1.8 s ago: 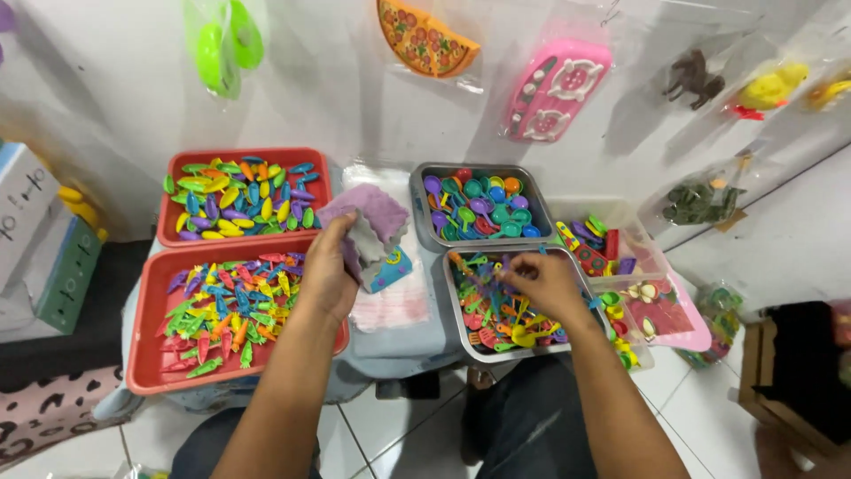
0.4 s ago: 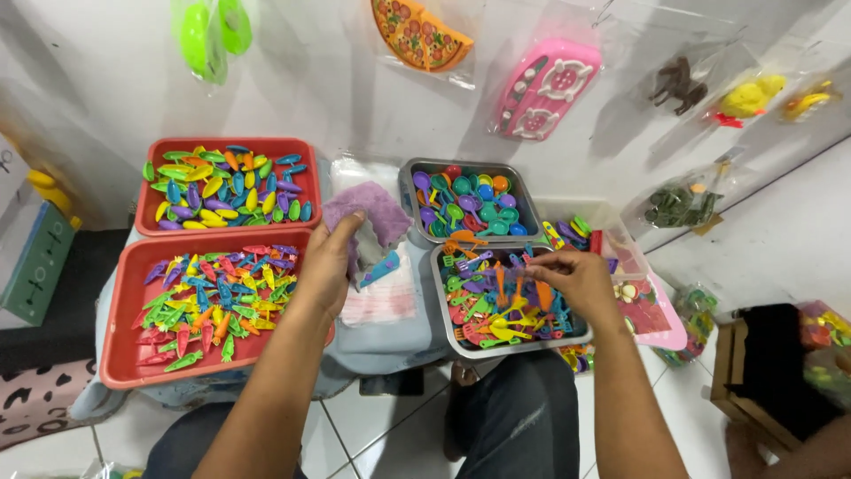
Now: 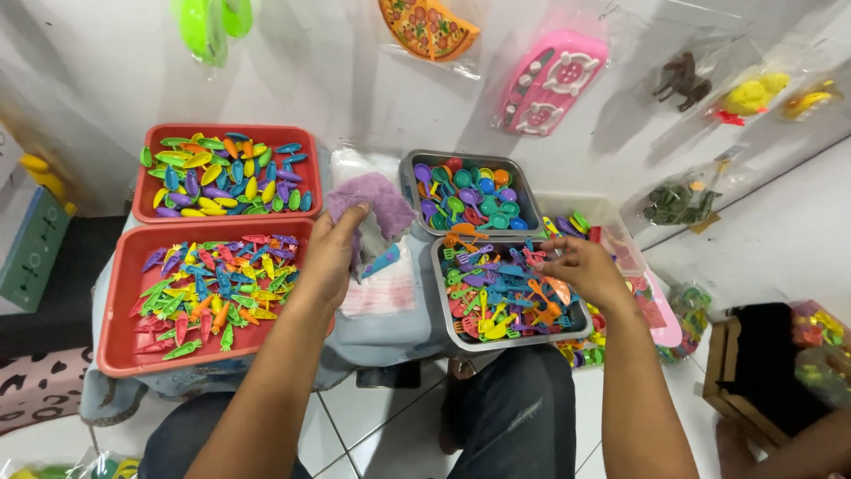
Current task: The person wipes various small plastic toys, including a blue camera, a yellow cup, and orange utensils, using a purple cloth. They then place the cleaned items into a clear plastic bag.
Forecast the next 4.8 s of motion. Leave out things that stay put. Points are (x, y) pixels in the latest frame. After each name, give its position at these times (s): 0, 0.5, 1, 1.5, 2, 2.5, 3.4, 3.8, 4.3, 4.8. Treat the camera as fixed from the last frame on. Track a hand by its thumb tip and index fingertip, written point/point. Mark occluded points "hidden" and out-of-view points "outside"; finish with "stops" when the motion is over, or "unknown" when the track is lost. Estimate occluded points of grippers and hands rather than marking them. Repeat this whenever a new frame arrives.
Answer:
purple cloth: (372, 213) (376, 211) (378, 225) (413, 249) (424, 266) (430, 285) (426, 252) (434, 249) (426, 260) (428, 254)
orange toy utensil set: (545, 295) (565, 261) (415, 218) (437, 225) (447, 260) (447, 262) (453, 255) (451, 256) (452, 266) (447, 254)
left hand: (367, 203)/(366, 210) (371, 207)/(374, 211) (351, 191)/(380, 210) (380, 237)/(415, 229) (426, 268)/(435, 271) (402, 284)/(431, 277) (430, 259)/(433, 247) (430, 254)/(431, 255) (433, 248)/(431, 253) (417, 243)/(436, 228)
right hand: (543, 274)/(546, 252) (571, 238)/(573, 231) (441, 209)/(444, 201) (470, 220)/(471, 211) (440, 246)/(436, 225) (445, 247)/(443, 233) (447, 239)/(443, 220) (453, 231)/(449, 220) (444, 237)/(439, 229) (447, 238)/(451, 230)

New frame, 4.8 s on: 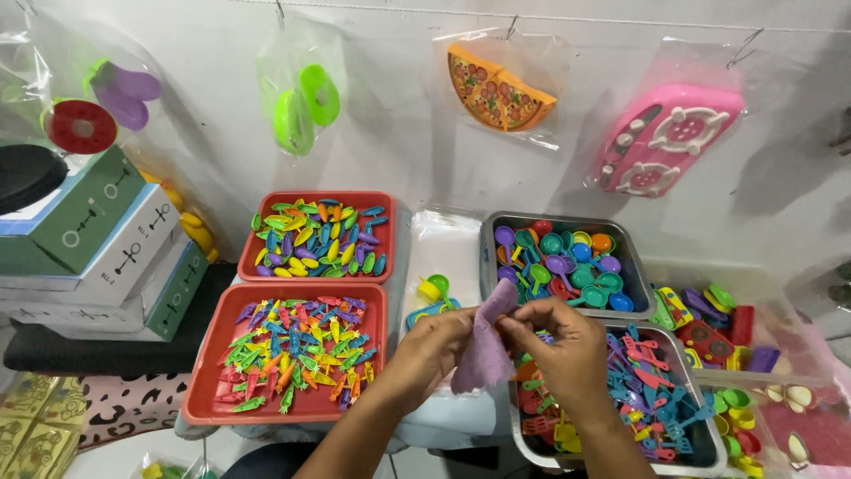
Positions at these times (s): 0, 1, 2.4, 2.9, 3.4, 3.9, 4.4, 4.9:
purple cloth: (485, 343) (464, 323) (479, 359) (475, 353) (480, 352) (487, 349) (477, 329) (479, 309)
orange toy utensil set: (508, 345) (501, 317) (510, 323) (507, 311) (517, 320) (515, 312) (511, 292) (513, 291)
left hand: (471, 332)/(498, 313) (450, 307)/(464, 294) (481, 342)/(470, 340) (475, 334)/(482, 327) (478, 344)/(486, 327) (479, 331)/(481, 337) (460, 310)/(460, 281) (462, 309)/(459, 287)
right hand: (508, 327)/(514, 319) (492, 341)/(488, 307) (507, 340)/(496, 332) (511, 339)/(506, 297) (521, 331)/(510, 318) (521, 319)/(521, 301) (534, 307)/(524, 276) (514, 325)/(498, 309)

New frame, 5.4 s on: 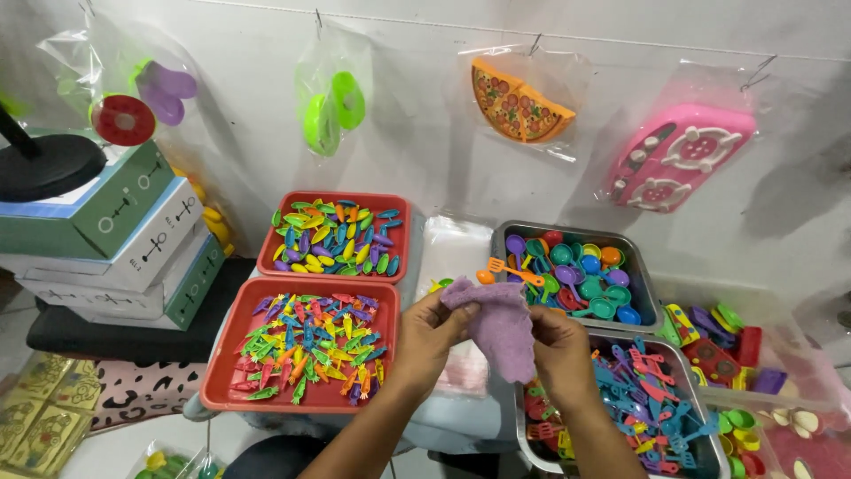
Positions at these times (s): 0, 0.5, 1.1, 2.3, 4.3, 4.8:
purple cloth: (497, 325) (436, 307) (465, 339) (470, 327) (516, 325) (516, 324)
orange toy utensil set: (509, 275) (506, 295) (494, 304) (509, 312) (458, 320) (458, 320)
left hand: (472, 311)/(476, 294) (407, 283)/(434, 273) (435, 292)/(475, 304) (460, 300)/(473, 300) outside outside
right hand: (517, 338)/(511, 317) (537, 325)/(532, 312) (527, 323)/(520, 313) (530, 318)/(525, 308) (537, 319)/(526, 309) (539, 319)/(528, 308)

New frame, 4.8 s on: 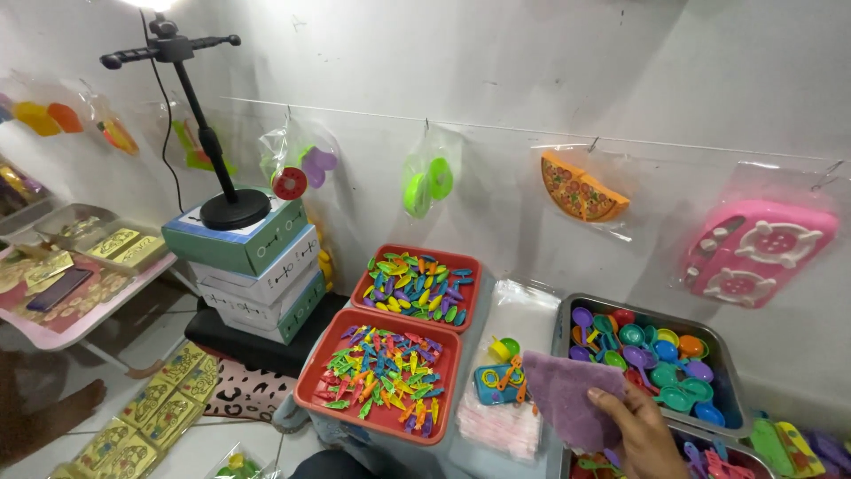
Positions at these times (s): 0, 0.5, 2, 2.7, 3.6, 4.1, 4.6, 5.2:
purple cloth: (574, 398) (579, 397) (564, 378) (542, 396) (546, 421) (558, 428) (552, 394) (561, 402)
small blue toy vegetable: hidden hidden (539, 375) (526, 374) (525, 388) (524, 396) (516, 359) (557, 388)
left hand: (98, 392)/(62, 407) (113, 389)/(70, 361) (540, 388)/(537, 367) (529, 389)/(517, 351) (517, 398)/(532, 370) (526, 405)/(536, 366) (517, 369)/(516, 355) (533, 395)/(534, 382)
right hand: (599, 396)/(589, 385) (606, 397)/(599, 385) (568, 393)/(567, 369) (552, 395)/(544, 377) (561, 394)/(548, 393) (554, 408)/(548, 390) (578, 383)/(561, 374) (557, 406)/(559, 386)

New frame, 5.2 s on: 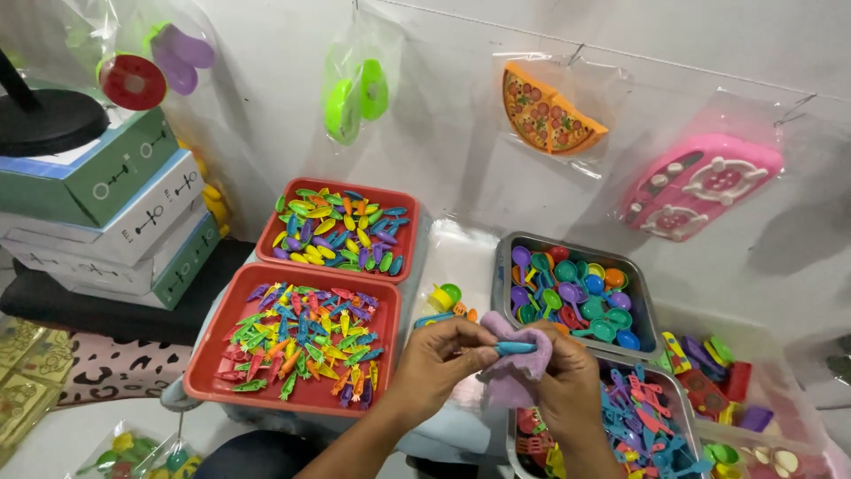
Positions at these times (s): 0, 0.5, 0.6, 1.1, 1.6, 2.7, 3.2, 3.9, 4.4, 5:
purple cloth: (516, 361) (515, 373) (514, 374) (514, 382) (510, 380) (577, 321) (560, 332) (540, 335) (503, 343) (494, 346)
small blue toy vegetable: (515, 347) (521, 364) (521, 361) (518, 357) (514, 346) hidden hidden hidden hidden hidden
small yellow toy seafood piece: hidden hidden hidden hidden hidden hidden hidden (406, 318) (465, 327) hidden
left hand: (490, 360)/(491, 345) (500, 369)/(497, 363) (497, 367)/(495, 360) (500, 369)/(498, 357) (491, 362)/(500, 367) (457, 298)/(457, 280) (333, 349)/(333, 321) (410, 331)/(405, 303) (491, 332)/(492, 319) (470, 348)/(472, 329)
right hand: (512, 364)/(514, 343) (513, 383)/(504, 359) (514, 386)/(502, 360) (515, 383)/(505, 359) (508, 373)/(508, 354) (604, 317)/(595, 300) (581, 316)/(574, 304) (549, 322)/(541, 304) (535, 332)/(507, 319) (506, 337)/(502, 324)

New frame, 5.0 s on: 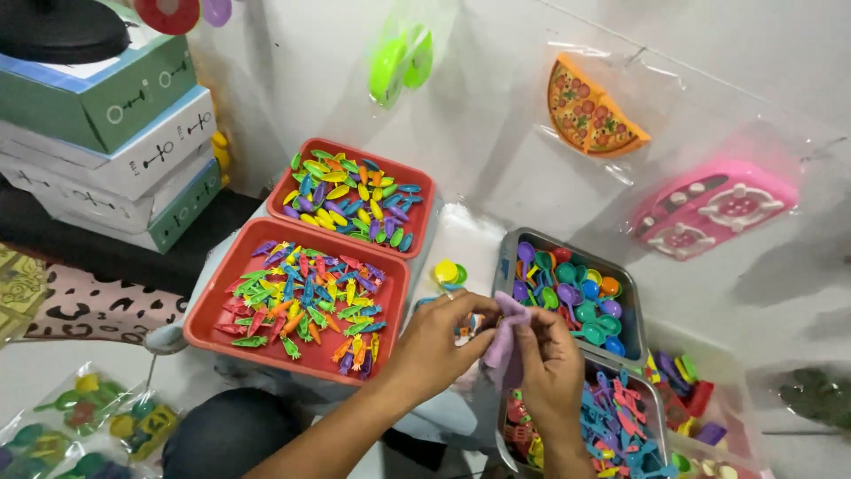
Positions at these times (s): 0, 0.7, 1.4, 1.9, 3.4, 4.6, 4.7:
purple cloth: (505, 335) (497, 343) (491, 358) (509, 351) (529, 322) (505, 342) (509, 342)
left hand: (490, 334)/(494, 316) (493, 332)/(493, 323) (503, 343)/(479, 325) (497, 336)/(502, 320) (498, 330)/(497, 308) (501, 338)/(496, 295) (503, 338)/(494, 296)
right hand: (520, 328)/(517, 315) (512, 334)/(510, 319) (505, 350)/(494, 325) (525, 337)/(524, 320) (551, 337)/(545, 320) (508, 346)/(496, 331) (504, 346)/(501, 319)

